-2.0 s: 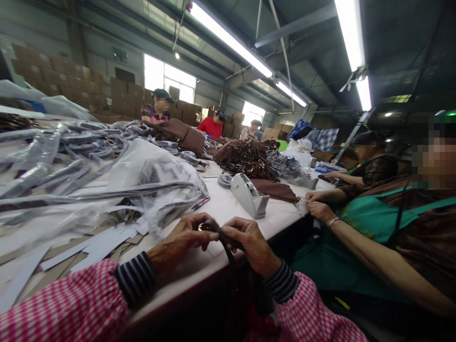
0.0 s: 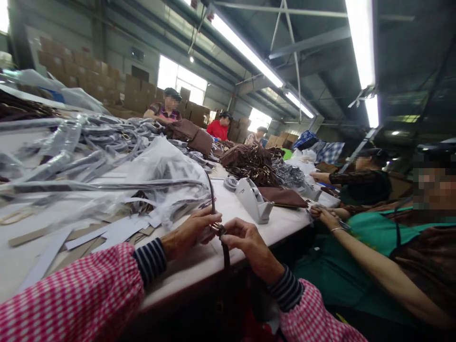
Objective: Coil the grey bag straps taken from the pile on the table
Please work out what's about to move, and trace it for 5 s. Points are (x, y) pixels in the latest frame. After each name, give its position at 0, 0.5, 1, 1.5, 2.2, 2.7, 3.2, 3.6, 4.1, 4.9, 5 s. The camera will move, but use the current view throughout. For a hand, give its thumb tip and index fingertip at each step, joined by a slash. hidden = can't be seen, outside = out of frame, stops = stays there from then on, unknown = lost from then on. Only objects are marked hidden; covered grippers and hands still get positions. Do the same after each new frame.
brown buckled bag strap in grey plastic sleeve: (219, 230) (209, 225) (208, 223) (213, 222) (240, 222) (236, 226) (235, 231) (253, 231) (249, 228) (241, 227) (241, 227)
left hand: (223, 220)/(220, 222) (216, 207)/(214, 225) unknown
right hand: (221, 239)/(223, 234) (208, 228)/(212, 237) (205, 232)/(212, 229) (221, 219)/(217, 224) (268, 210)/(261, 208) (267, 222)/(259, 214) (238, 233)/(239, 228) (272, 216)/(274, 219) (270, 216)/(271, 223) (248, 228)/(244, 228) (248, 228)/(244, 228)

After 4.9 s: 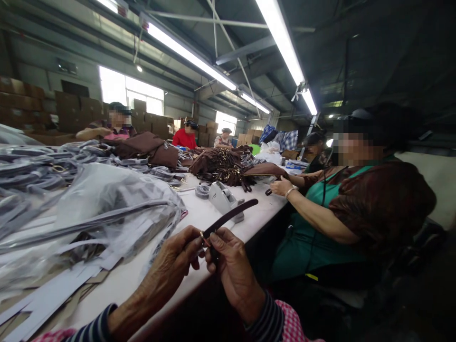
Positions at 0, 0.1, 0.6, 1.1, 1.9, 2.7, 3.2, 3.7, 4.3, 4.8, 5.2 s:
brown buckled bag strap in grey plastic sleeve: (205, 237) (205, 237) (202, 242) (200, 244) (195, 240) (191, 237) (195, 239) (198, 248) (180, 262) (192, 255) (190, 250)
left hand: (206, 238)/(203, 250) (206, 238)/(204, 246) (202, 243)/(208, 239) (204, 244)/(207, 241) (199, 243)/(201, 231) (196, 224)/(198, 232) (200, 228)/(202, 233) (206, 230)/(208, 229) (203, 234)/(193, 249) (186, 248)/(187, 254) (180, 242)/(191, 246)
right hand: (210, 236)/(209, 237) (210, 236)/(209, 236) (204, 243)/(206, 240) (201, 246)/(201, 240) (193, 245)/(199, 235) (193, 241)/(197, 232) (201, 237)/(201, 228) (198, 260)/(196, 246) (188, 271)/(193, 254) (202, 266)/(208, 254) (197, 260)/(202, 251)

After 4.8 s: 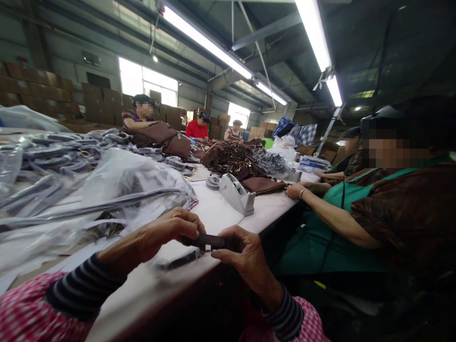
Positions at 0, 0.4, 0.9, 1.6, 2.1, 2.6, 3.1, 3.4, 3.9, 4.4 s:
brown buckled bag strap in grey plastic sleeve: (202, 242) (201, 237) (205, 243) (210, 243) (210, 238) (216, 250) (219, 252) (215, 253) stops
left hand: (197, 235)/(197, 240) (192, 229)/(202, 234) (204, 231)/(208, 239) (216, 241)/(213, 248) (218, 232)/(209, 239) (222, 264)/(227, 245) (218, 259)/(220, 250) (222, 265)/(226, 242) (212, 264)/(220, 240) (208, 272)/(220, 242)
right hand: (212, 254)/(218, 243) (207, 247)/(212, 239) (207, 253)/(212, 245) (206, 250)/(211, 243) (221, 238)/(224, 244) (222, 246)/(231, 241) (245, 252)/(249, 253) (224, 254)/(221, 256) (231, 250)/(234, 252) (236, 248)/(237, 250)

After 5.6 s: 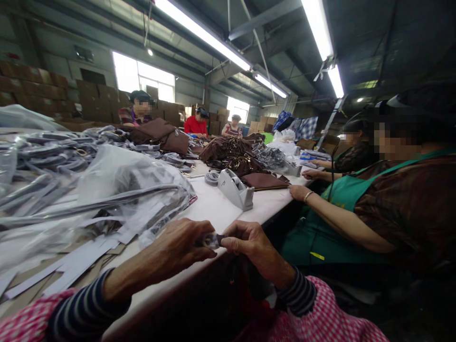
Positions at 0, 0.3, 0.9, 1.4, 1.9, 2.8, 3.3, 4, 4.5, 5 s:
brown buckled bag strap in grey plastic sleeve: (213, 240) (214, 242) (217, 244) (220, 242) (218, 247) (254, 265) (273, 267) (269, 277) (274, 279) (279, 284)
left hand: (218, 251)/(209, 246) (221, 252)/(212, 251) (222, 254)/(218, 253) (220, 252)/(219, 250) (222, 255)/(209, 257) (255, 277)/(255, 246) unknown
right hand: (221, 242)/(223, 243) (219, 246)/(222, 243) (232, 243)/(240, 251) (227, 240)/(234, 252) (232, 250)/(235, 260) (278, 266)/(274, 271) (283, 269)/(270, 258) (289, 280)/(275, 273) (297, 280)/(290, 278) (287, 287)/(283, 283)

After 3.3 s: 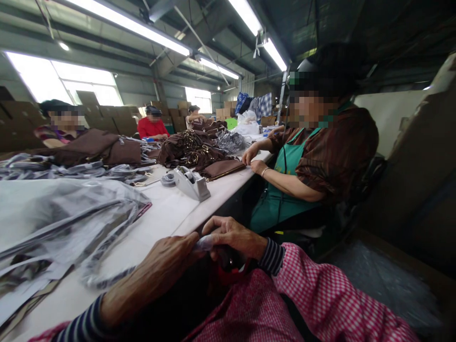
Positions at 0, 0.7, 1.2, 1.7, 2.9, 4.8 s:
brown buckled bag strap in grey plastic sleeve: (203, 244) (210, 252) (213, 253) (213, 255) (142, 288) (132, 234)
right hand: (206, 243)/(205, 237) (217, 249)/(215, 247) (225, 246)/(226, 246) (217, 255)/(219, 253) (207, 257)/(213, 258) unknown

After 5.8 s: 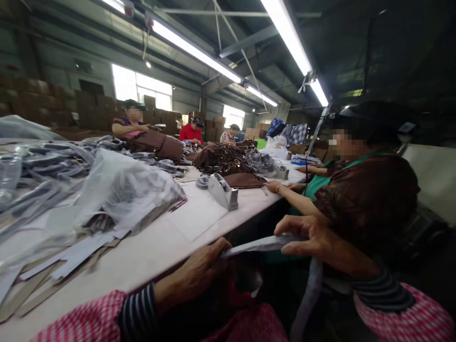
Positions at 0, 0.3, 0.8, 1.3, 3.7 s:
brown buckled bag strap in grey plastic sleeve: (261, 244) (266, 237) (265, 244) (259, 243) (231, 228)
left hand: (229, 263)/(230, 263) (237, 269)/(234, 284) (246, 278)/(244, 296) (239, 282)/(240, 296) (225, 235)/(215, 248)
right hand: (282, 250)/(278, 239) (293, 219)/(293, 222) (280, 218)/(283, 224) unknown

